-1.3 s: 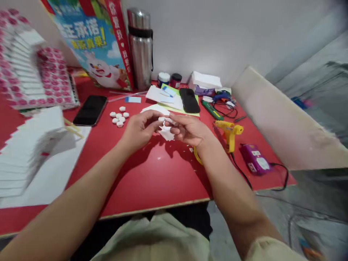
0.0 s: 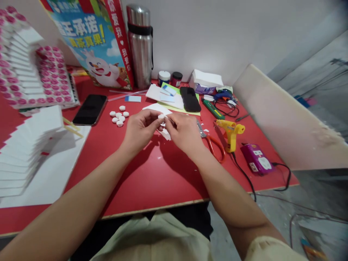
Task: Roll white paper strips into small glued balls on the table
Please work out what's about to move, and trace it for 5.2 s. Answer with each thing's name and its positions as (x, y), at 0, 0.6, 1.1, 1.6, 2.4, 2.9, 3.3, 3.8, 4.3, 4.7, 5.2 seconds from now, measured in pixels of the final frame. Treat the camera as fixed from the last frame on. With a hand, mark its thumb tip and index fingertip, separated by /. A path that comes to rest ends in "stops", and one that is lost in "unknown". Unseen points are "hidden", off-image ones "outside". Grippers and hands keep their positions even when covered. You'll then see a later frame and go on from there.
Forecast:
small white rolled paper ball: (162, 117) (161, 117) (161, 120) (163, 120) (162, 120) (161, 120) (165, 122) (164, 124) (164, 122) (167, 121) (167, 119)
left hand: (167, 119)/(164, 117) (168, 119)/(163, 117) (168, 121)/(167, 118) (169, 123)/(166, 120) (166, 123)/(164, 119) (161, 115)/(160, 120) (168, 124)/(163, 124) (171, 128)/(165, 125) (172, 126)/(167, 120) (168, 123)/(165, 121) (166, 122)/(163, 120)
right hand: (165, 118)/(166, 129) (165, 119)/(165, 128) (165, 123)/(166, 131) (169, 108)/(167, 118) (166, 122)/(167, 128) (171, 123)/(165, 122) (166, 119)/(172, 126) (167, 124)/(170, 126) (168, 123)/(170, 126) (186, 106)/(186, 116) (231, 138)/(238, 134)

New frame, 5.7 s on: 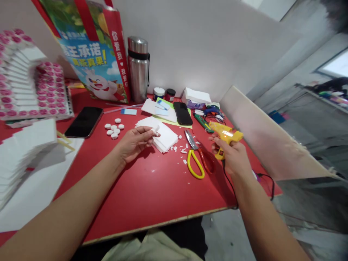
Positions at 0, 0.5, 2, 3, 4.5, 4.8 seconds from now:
yellow hot glue gun: (225, 134) (183, 131) (184, 137) (180, 141) stops
right hand: (213, 137)/(214, 137) (174, 137)/(176, 146) (172, 141)/(176, 152) (169, 144)/(171, 153) (172, 141)/(173, 151) (170, 143)/(171, 151)

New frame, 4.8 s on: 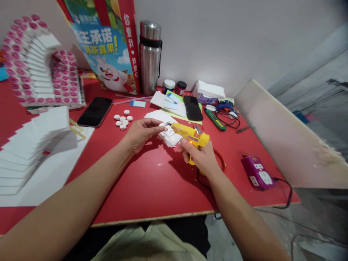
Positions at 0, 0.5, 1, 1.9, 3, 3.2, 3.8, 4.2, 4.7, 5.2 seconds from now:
small white rolled paper ball: (163, 125) (162, 124) (163, 125) (163, 124) (163, 125) (164, 124) (166, 128) (167, 131) (169, 133) (169, 134)
yellow hot glue gun: (191, 136) (194, 136) (192, 136) (192, 135) (194, 135) (198, 133) (228, 134) stops
left hand: (167, 127)/(163, 125) (164, 124)/(162, 123) (165, 126)/(163, 123) (164, 126)/(163, 124) (164, 126)/(163, 124) (164, 126)/(164, 124) (169, 131)/(167, 127) (173, 134)/(170, 129) (174, 137)/(171, 132) (176, 139)/(171, 134)
right hand: (180, 138)/(180, 147) (183, 138)/(182, 147) (181, 138)/(181, 146) (182, 137)/(184, 150) (183, 136)/(188, 154) (187, 133)/(189, 150) (220, 132)/(220, 134) (220, 144)/(227, 142) (184, 134)/(181, 128) (180, 133)/(178, 135)

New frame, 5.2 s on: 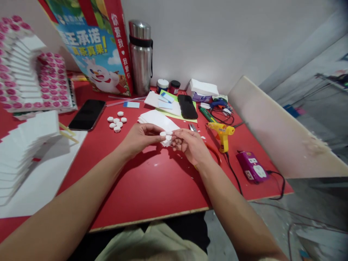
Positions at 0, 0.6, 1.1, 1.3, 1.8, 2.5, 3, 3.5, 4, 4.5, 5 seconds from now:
small white rolled paper ball: (164, 134) (164, 135) (164, 134) (164, 135) (164, 135) (165, 135) (163, 134) (162, 132) (162, 132) (161, 131) (160, 127)
left hand: (170, 138)/(165, 133) (169, 139)/(166, 134) (168, 137)/(167, 135) (168, 138)/(167, 135) (169, 139)/(166, 135) (173, 140)/(165, 135) (170, 139)/(161, 135) (168, 135)/(161, 131) (168, 136)/(161, 132) (168, 132)/(163, 131) (165, 130)/(161, 126)
right hand: (174, 132)/(173, 134) (172, 134)/(173, 135) (173, 136)/(173, 139) (172, 137)/(172, 140) (171, 138)/(169, 141) (172, 137)/(169, 140) (173, 139)/(164, 137) (174, 137)/(166, 136) (174, 138)/(162, 130) (168, 141)/(158, 126) (173, 138)/(167, 120)

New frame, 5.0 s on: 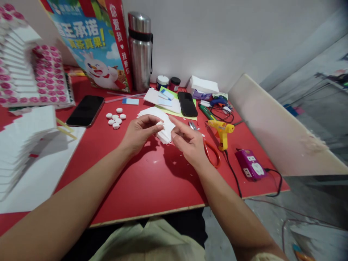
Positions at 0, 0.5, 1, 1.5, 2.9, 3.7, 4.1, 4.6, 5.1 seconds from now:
small white rolled paper ball: (160, 124) (164, 133) (164, 134) (165, 135) (166, 135) (166, 135) (166, 131) stops
left hand: (164, 127)/(160, 123) (165, 127)/(161, 130) (166, 128)/(161, 132) (166, 129)/(160, 133) (168, 129)/(162, 135) (168, 130)/(163, 136) (171, 134)/(168, 129) (173, 134)/(171, 129) (169, 133)/(171, 128)
right hand: (173, 135)/(166, 117) (166, 140)/(159, 123) (166, 141)/(159, 124) (166, 141)/(159, 126) (167, 140)/(159, 129) (166, 141)/(161, 131) (168, 133)/(166, 118) (169, 130)/(165, 126) (167, 129)/(171, 130)

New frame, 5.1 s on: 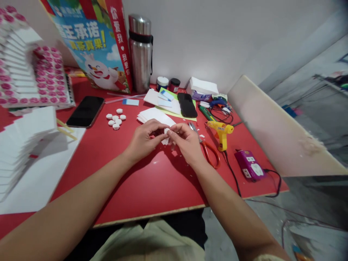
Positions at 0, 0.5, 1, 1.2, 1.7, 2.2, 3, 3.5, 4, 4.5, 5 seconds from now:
small white rolled paper ball: (166, 131) (169, 131) (166, 128) (162, 125) (162, 126) (164, 124) (172, 133) stops
scissors with yellow and red handles: (201, 142) (201, 142) (201, 142) (201, 142) (199, 143) (206, 145) (188, 149) (187, 150) (187, 152) (202, 145) (191, 150)
left hand: (170, 134)/(172, 129) (170, 132)/(174, 129) (168, 131)/(168, 126) (165, 128)/(164, 120) (162, 125)/(163, 121) (160, 127)/(161, 121) (170, 136)/(171, 130) (172, 136)/(170, 132) (173, 137)/(170, 133) (169, 136)/(172, 127) (172, 135)/(173, 132)
right hand: (168, 130)/(171, 131) (170, 130)/(170, 131) (177, 128)/(176, 129) (194, 137)/(196, 133) (199, 152)/(202, 144) (204, 151)/(207, 143) (173, 167)/(184, 144) (173, 164)/(184, 146) (176, 162)/(184, 148) (191, 152)/(196, 143) (177, 164)/(188, 143)

